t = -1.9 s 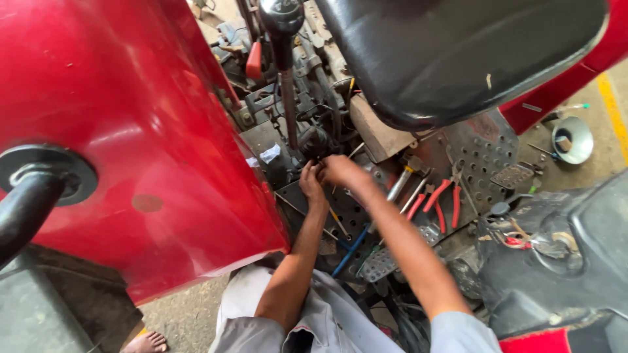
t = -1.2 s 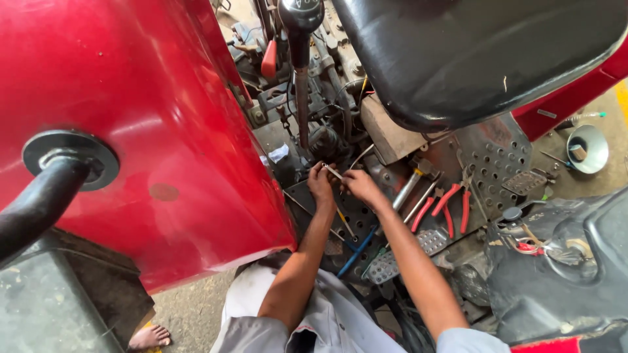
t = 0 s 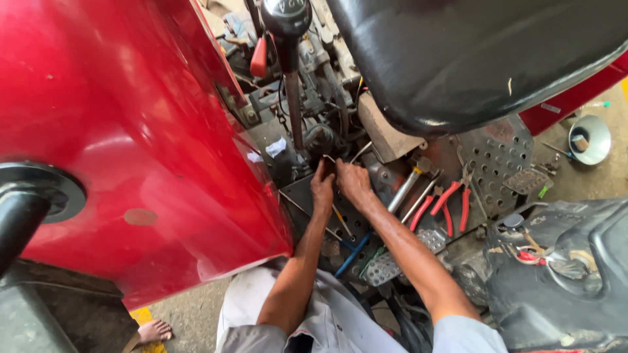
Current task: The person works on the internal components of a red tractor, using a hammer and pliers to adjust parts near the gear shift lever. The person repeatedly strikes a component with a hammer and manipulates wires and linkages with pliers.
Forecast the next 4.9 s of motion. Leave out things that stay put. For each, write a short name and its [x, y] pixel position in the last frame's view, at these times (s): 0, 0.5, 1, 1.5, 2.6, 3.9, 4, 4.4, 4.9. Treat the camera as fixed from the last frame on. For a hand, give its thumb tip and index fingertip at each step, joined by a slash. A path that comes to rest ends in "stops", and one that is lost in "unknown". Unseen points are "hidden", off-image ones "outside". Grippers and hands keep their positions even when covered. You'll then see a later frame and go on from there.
small silver wrench: [333, 161] [335, 167] [337, 174] [343, 170] [307, 175] [311, 163] stops
thin silver spanner: hidden hidden [361, 197] [361, 197] [331, 168] [331, 166] [331, 167] [328, 160] hidden
left hand: [332, 174]/[323, 156] [335, 175]/[327, 158] [318, 157]/[318, 149] [320, 162]/[330, 160] [315, 173]/[318, 167] [326, 160]/[325, 162] [326, 160]/[326, 163] [325, 162]/[326, 157] [321, 162]/[323, 158]
right hand: [340, 172]/[341, 165] [326, 167]/[333, 156] [336, 158]/[339, 153] [343, 156]/[343, 155] [332, 170]/[336, 168] [330, 167]/[333, 164] [331, 170]/[334, 168] [331, 163]/[334, 166] [330, 162]/[332, 163]

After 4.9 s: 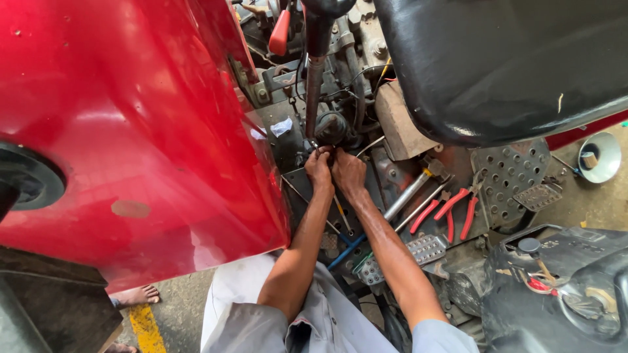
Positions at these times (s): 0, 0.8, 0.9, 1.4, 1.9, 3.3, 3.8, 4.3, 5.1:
red-handled combination pliers: [468, 198] [468, 198] [468, 198] [468, 198] [468, 198] [468, 198] [465, 202] [343, 195] [342, 172]
small silver wrench: [316, 148] [311, 154] [312, 154] [315, 177] [318, 179] hidden hidden hidden hidden
left hand: [325, 153]/[328, 149] [324, 156]/[325, 150] [324, 155]/[326, 150] [322, 177]/[321, 179] [315, 186]/[311, 179] [329, 143]/[331, 145] [327, 145]/[330, 145] [328, 143]/[329, 142] [330, 149]/[331, 147]
right hand: [335, 154]/[337, 156] [334, 153]/[338, 154] [333, 153]/[337, 154] [343, 161]/[336, 166] [332, 155]/[335, 157] [416, 175]/[420, 172] [450, 200]/[466, 210] [324, 195]/[340, 191] [312, 190]/[321, 183]

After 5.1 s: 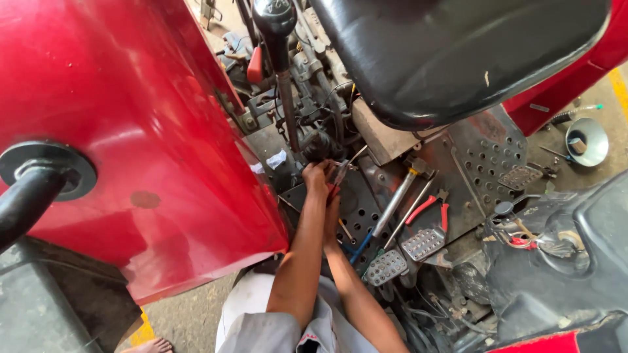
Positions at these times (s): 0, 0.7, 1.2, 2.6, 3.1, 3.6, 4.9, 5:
red-handled combination pliers: [339, 176] [348, 178] [347, 172] [352, 175] [345, 181] [341, 180] [357, 188] [344, 175]
thin silver spanner: [336, 163] [328, 181] [327, 178] [331, 173] [331, 173] [334, 171] stops
right hand: [314, 198]/[322, 191] [334, 185]/[340, 183] [334, 181]/[340, 181] [340, 191]/[344, 190] [327, 195]/[336, 190] [319, 198]/[330, 191] [317, 192]/[328, 186] [317, 193]/[328, 187]

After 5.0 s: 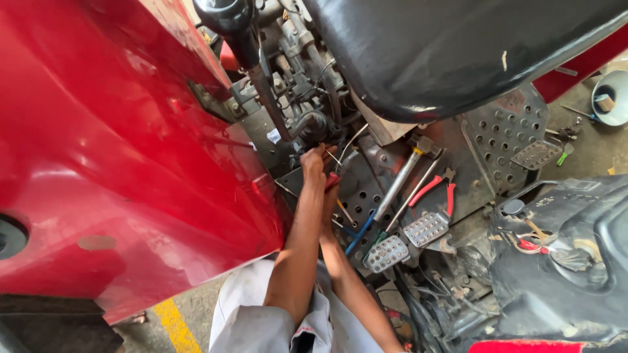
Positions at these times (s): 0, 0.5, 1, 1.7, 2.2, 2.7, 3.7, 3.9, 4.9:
red-handled combination pliers: [334, 181] [336, 184] [353, 195] [346, 180] [332, 197] stops
hammer with metal handle and yellow collar: [400, 180] [400, 180] [400, 180] [400, 180] [408, 166] [377, 213] [340, 206] stops
thin silver spanner: [334, 159] [331, 160] [334, 158] [335, 161] [335, 158] [336, 172] hidden hidden hidden
left hand: [322, 142]/[328, 144] [321, 144]/[327, 145] [323, 144]/[327, 151] [326, 143]/[330, 147] [326, 142]/[332, 149] [324, 152]/[327, 156] [333, 153]/[332, 151] [328, 156]/[327, 153] [326, 163]/[326, 158]
right hand: [312, 188]/[325, 180] [311, 187]/[324, 179] [313, 190]/[327, 182] [335, 192]/[352, 181] [388, 176]/[412, 173] [374, 209]/[373, 214] [352, 197]/[339, 202] [353, 189]/[341, 195] [350, 192]/[338, 197]

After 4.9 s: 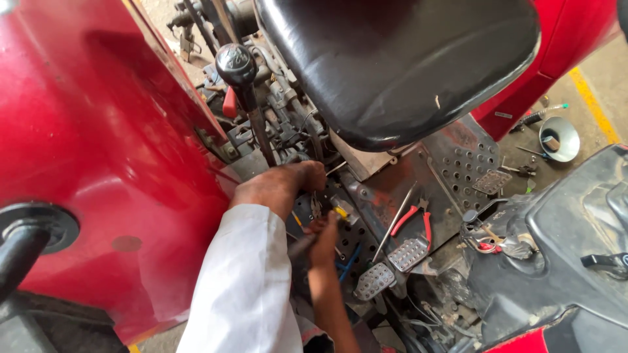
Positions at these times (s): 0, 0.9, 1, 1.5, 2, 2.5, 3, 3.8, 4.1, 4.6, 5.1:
hammer with metal handle and yellow collar: [323, 227] [340, 240] [322, 226] [341, 238] [326, 226] [383, 205] stops
left hand: [311, 191]/[311, 186] [311, 191]/[311, 187] [311, 191]/[311, 187] [310, 190]/[310, 186] [313, 191]/[313, 186] [334, 170]/[336, 163] [320, 185]/[314, 169] [410, 141]/[431, 87] [409, 136]/[429, 82] [410, 136]/[431, 84] [404, 136]/[425, 85]
right hand: [334, 215]/[323, 221] [354, 226]/[344, 232] [330, 211]/[322, 222] [354, 218]/[344, 231] [338, 211]/[326, 219] [379, 198]/[400, 186] [343, 184]/[338, 182] [311, 158]/[296, 165] unknown

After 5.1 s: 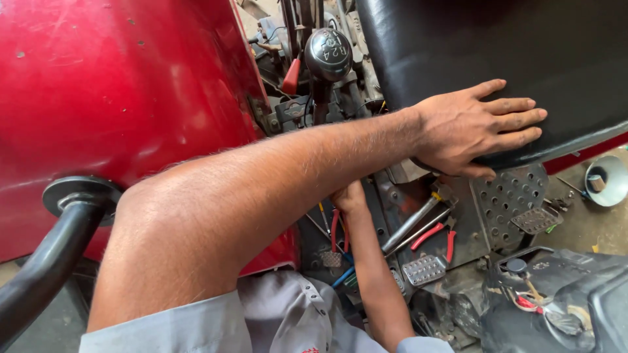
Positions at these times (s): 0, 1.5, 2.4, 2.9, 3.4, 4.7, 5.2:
left hand: [488, 179]/[536, 130] [496, 180]/[541, 134] [494, 184]/[538, 137] [491, 179]/[537, 134] [494, 177]/[541, 130] [486, 188]/[532, 147] [488, 189]/[537, 158]

